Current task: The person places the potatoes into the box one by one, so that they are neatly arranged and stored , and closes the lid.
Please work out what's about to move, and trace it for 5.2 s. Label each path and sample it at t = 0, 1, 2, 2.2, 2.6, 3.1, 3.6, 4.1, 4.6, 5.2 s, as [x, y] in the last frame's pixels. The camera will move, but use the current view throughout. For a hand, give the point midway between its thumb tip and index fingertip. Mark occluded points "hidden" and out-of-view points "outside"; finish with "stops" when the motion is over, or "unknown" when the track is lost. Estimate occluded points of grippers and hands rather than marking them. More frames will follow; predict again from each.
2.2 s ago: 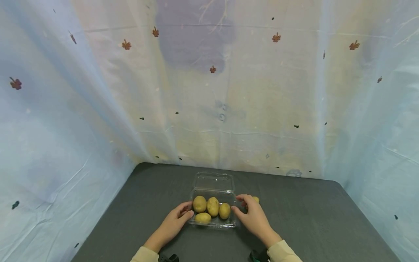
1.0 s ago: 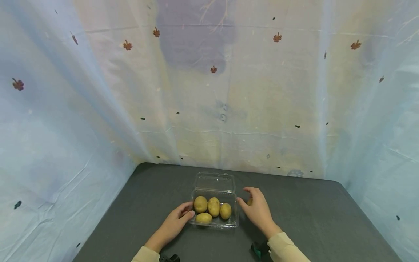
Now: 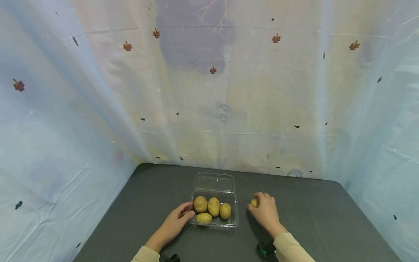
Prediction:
yellow potato: [255, 203] [253, 203] [233, 210] [232, 211] [227, 214] [223, 216] stops
left hand: [191, 207] [190, 208] [190, 207] [190, 208] [191, 207] [190, 208] [191, 208] [191, 208] [190, 205] [191, 193]
right hand: [249, 202] [246, 201] [224, 210] [223, 211] [225, 210] [232, 209] [238, 209] [236, 210] [233, 204] [232, 195]

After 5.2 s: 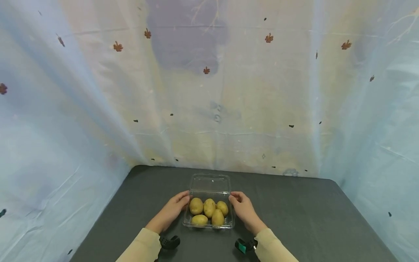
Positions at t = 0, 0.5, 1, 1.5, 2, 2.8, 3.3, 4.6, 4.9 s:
left hand: [186, 195] [187, 193] [188, 193] [187, 192] [186, 193] [186, 193] [182, 196] [184, 213] [184, 218]
right hand: [227, 196] [226, 195] [228, 193] [228, 194] [228, 194] [230, 193] [229, 195] [230, 220] [230, 224]

